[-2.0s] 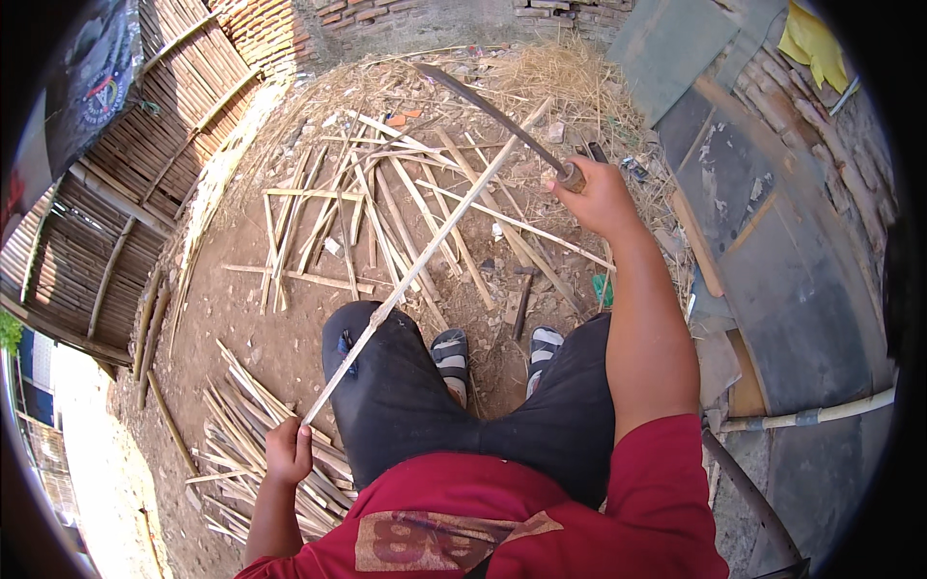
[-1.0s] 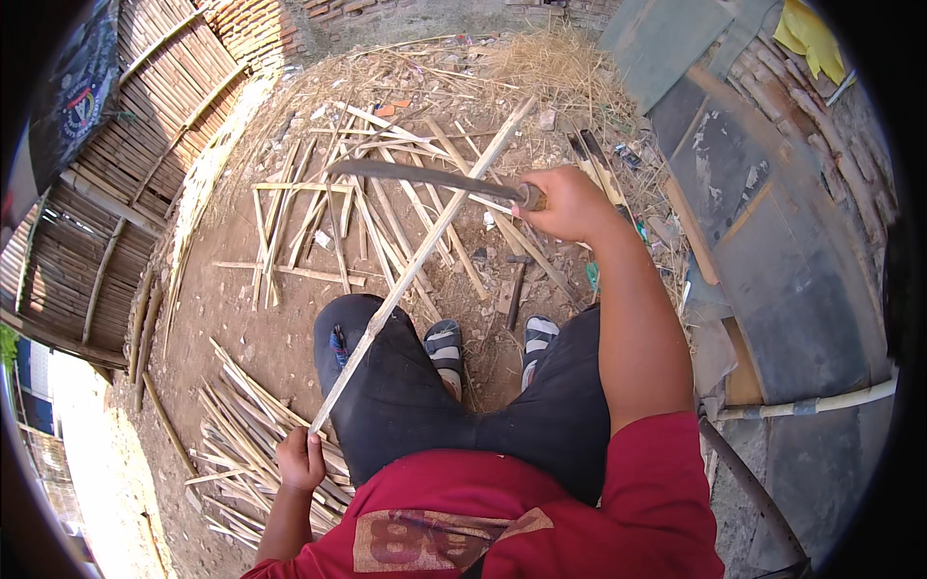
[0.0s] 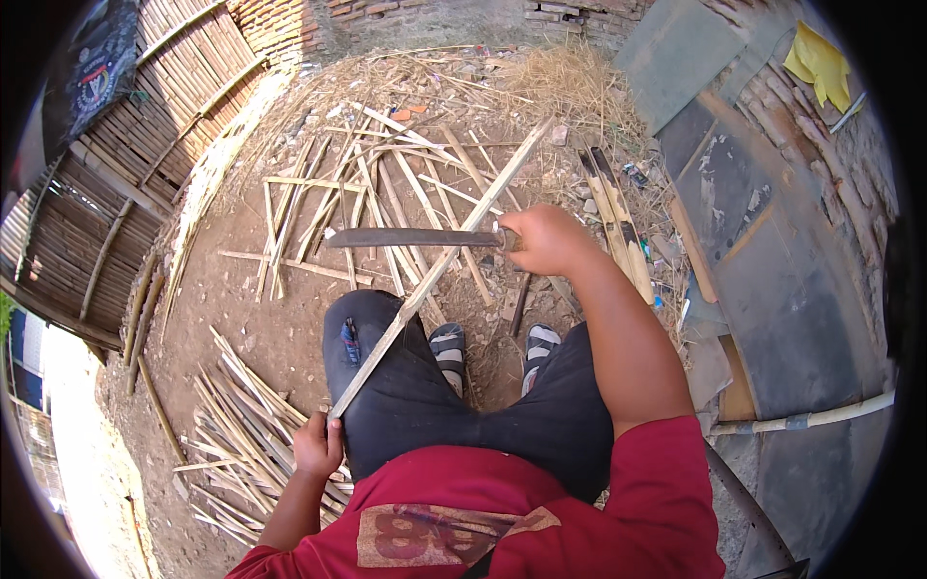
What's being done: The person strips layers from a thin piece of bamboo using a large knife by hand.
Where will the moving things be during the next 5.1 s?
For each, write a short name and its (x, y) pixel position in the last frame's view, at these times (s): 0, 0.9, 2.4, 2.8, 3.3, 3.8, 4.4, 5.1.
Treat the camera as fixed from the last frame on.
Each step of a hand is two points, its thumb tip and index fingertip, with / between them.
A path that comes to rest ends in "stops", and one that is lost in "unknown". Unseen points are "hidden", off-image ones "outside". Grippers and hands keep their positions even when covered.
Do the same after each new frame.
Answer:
large machete knife: (427, 237) (488, 210) (525, 154) (548, 148) (484, 193) (463, 214) (451, 216) (476, 196)
long thin bamboo strip: (437, 269) (437, 280) (437, 274) (433, 281) (427, 275) (423, 288) (421, 273) (429, 271)
left hand: (337, 420)/(329, 425) (337, 412)/(326, 419) (325, 418)/(315, 418) (319, 421)/(310, 423) (324, 422)/(322, 422) (331, 431)/(328, 434) stops
right hand: (521, 245)/(521, 228) (541, 243)/(544, 225) (564, 210)/(573, 194) (562, 208)/(573, 195) (539, 232)/(548, 216) (524, 250)/(533, 234) (509, 253)/(509, 237) (519, 240)/(520, 226)

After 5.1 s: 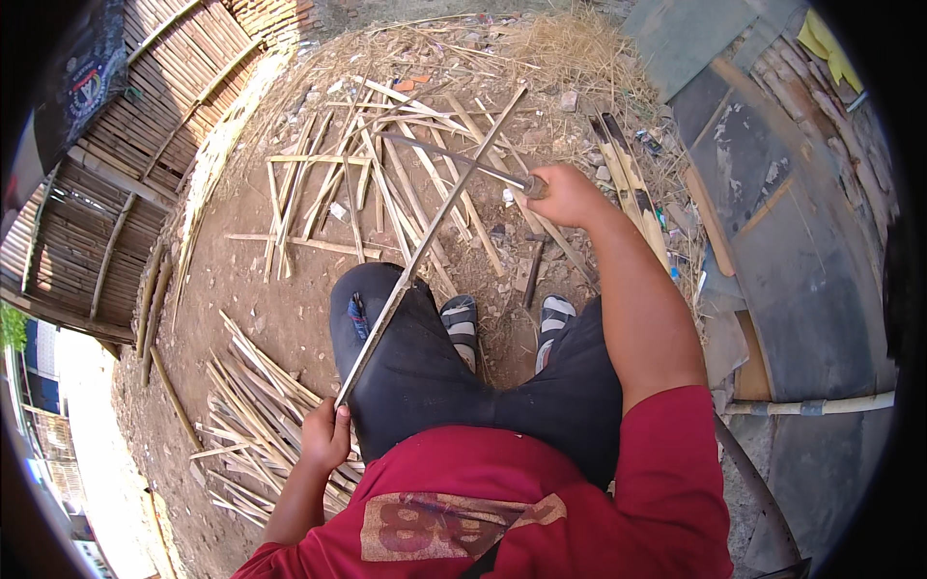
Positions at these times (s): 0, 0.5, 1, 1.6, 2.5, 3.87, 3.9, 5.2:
large machete knife: (469, 162) (474, 156) (439, 178) (414, 234) (400, 217) (438, 154) (417, 189) (479, 117)
long thin bamboo strip: (426, 243) (421, 253) (423, 244) (431, 207) (425, 179) (443, 183) (444, 179) (450, 186)
left hand: (340, 403)/(337, 420) (346, 409)/(336, 422) (353, 410)/(343, 420) (372, 375)/(359, 376) (392, 339)/(385, 360) (383, 362)/(352, 373) (382, 363)/(352, 374) (367, 354)/(339, 363)
right hand: (518, 206)/(518, 191) (536, 197)/(531, 175) (516, 213)/(516, 190) (498, 239)/(498, 221) (492, 213)/(489, 201) (521, 196)/(520, 176) (516, 202)/(515, 180) (548, 175)/(551, 160)

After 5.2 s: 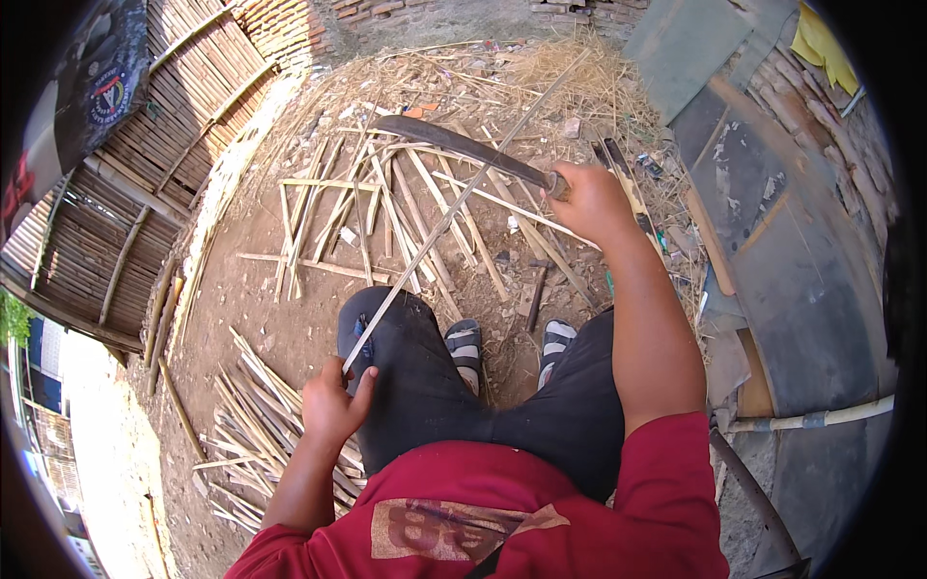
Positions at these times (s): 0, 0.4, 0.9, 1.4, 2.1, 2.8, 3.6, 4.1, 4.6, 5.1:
large machete knife: (478, 149) (493, 135) (440, 203) (440, 224) (429, 220) (413, 255) (403, 267) (428, 229) (407, 248) (421, 224)
long thin bamboo strip: (452, 214) (449, 216) (442, 223) (452, 239) (449, 226) (434, 222) (418, 208) (426, 205) (427, 195) (450, 200)
left hand: (372, 372)/(346, 380) (367, 380)/(342, 387) (361, 399)/(339, 408) (364, 410)/(355, 416) (377, 401)/(379, 399) (383, 373)/(382, 399) (345, 362)/(367, 406) (346, 368)/(366, 407) (370, 367)/(370, 393) (382, 373)/(355, 382)
right hand: (544, 204)/(546, 188) (552, 198)/(556, 182) (531, 219)/(528, 200) (536, 222)/(534, 202) (517, 237)/(513, 212) (506, 247)/(500, 233) (500, 242)/(493, 222) (510, 230)/(505, 211) (506, 234)/(500, 216) (510, 224)/(513, 207)

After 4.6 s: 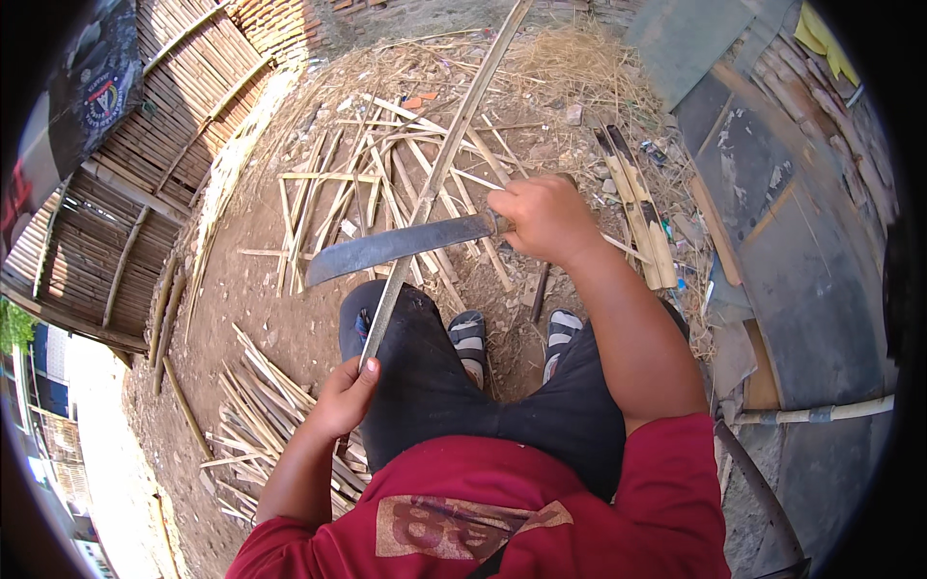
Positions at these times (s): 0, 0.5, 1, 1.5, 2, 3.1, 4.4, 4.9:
large machete knife: (414, 239) (429, 213) (438, 181) (425, 225) (442, 205) (445, 177) (424, 205) (497, 139)
long thin bamboo strip: (435, 184) (459, 189) (445, 188) (454, 196) (456, 193) (468, 199) (457, 196) (461, 210)
left hand: (375, 361)/(376, 387) (388, 366)/(361, 375) (379, 367)/(349, 376) (384, 368)/(351, 377) (380, 368)/(348, 377) (401, 372)/(366, 380) (396, 373)/(362, 378) (392, 380)/(363, 384)
right hand: (517, 224)/(510, 206) (521, 214)/(524, 197) (531, 208)/(527, 190) (529, 218)/(524, 199) (535, 214)/(534, 197) (527, 213)/(523, 189) (520, 213)/(514, 189) (540, 198)/(546, 179)

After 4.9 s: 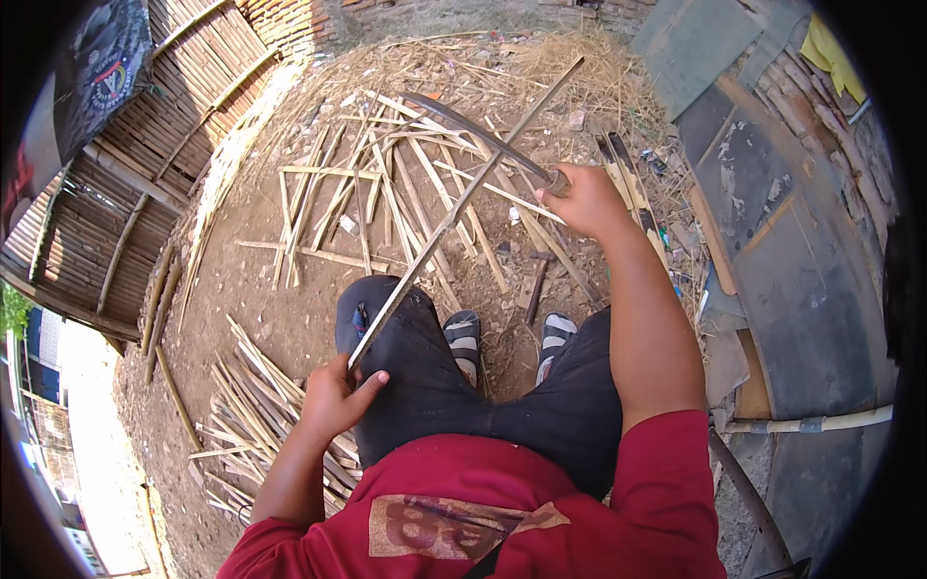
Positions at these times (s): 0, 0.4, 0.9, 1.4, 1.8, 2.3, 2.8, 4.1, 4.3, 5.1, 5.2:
large machete knife: (494, 140) (494, 132) (422, 225) (417, 237) (430, 223) (401, 259) (418, 228) (422, 220) (476, 156) (482, 135) (425, 211)
long thin bamboo strip: (456, 210) (450, 205) (456, 206) (454, 193) (447, 187) (433, 179) (442, 199) (455, 206) (454, 218) (437, 215) (441, 216)
left hand: (384, 377)/(355, 380) (377, 383)/(350, 390) (378, 381)/(347, 387) (377, 374)/(352, 381) (360, 360)/(369, 393) (364, 356)/(372, 390) (365, 361)/(370, 396) (356, 381)/(353, 404) (350, 381)/(343, 395) (334, 381)/(331, 387) (334, 378)/(330, 384)
right hand: (534, 200)/(541, 182) (538, 195)/(543, 175) (517, 227)/(520, 206) (511, 238)/(516, 221) (522, 227)/(520, 205) (499, 234)/(496, 221) (502, 223)/(507, 212) (518, 223)/(525, 203) (535, 205)/(545, 188) (530, 197)/(537, 173) (514, 217)/(519, 193)

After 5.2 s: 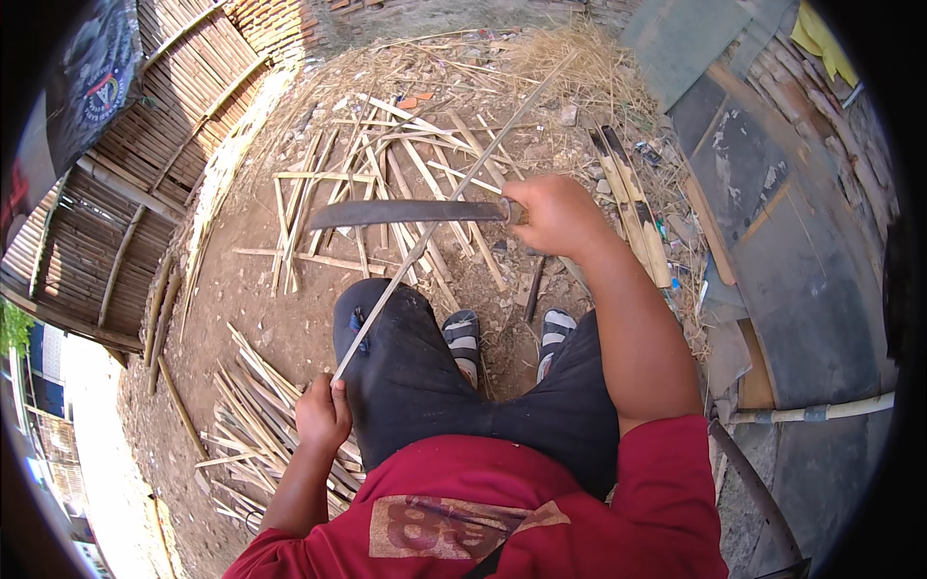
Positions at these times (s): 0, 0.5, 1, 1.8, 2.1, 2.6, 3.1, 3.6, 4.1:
large machete knife: (423, 211) (433, 205) (467, 140) (425, 209) (419, 210) (481, 150) (426, 224) (542, 112) (512, 123)
long thin bamboo strip: (440, 216) (445, 216) (442, 207) (447, 204) (440, 199) (425, 233) (439, 233) (433, 246) (442, 235)
left hand: (336, 381)/(332, 386) (333, 375)/(324, 376) (357, 383)/(336, 384) (373, 385)/(343, 391) (369, 390)/(340, 396) (353, 405)/(324, 410) (355, 407)/(327, 412) (339, 415)/(313, 421) (353, 410)/(330, 414)
right hand: (513, 216)/(518, 191) (520, 215)/(526, 200) (524, 203)/(525, 185) (513, 224)/(514, 208) (522, 208)/(516, 193) (543, 201)/(540, 181) (522, 218)/(516, 198) (567, 182)/(573, 169) (552, 193)/(558, 167)

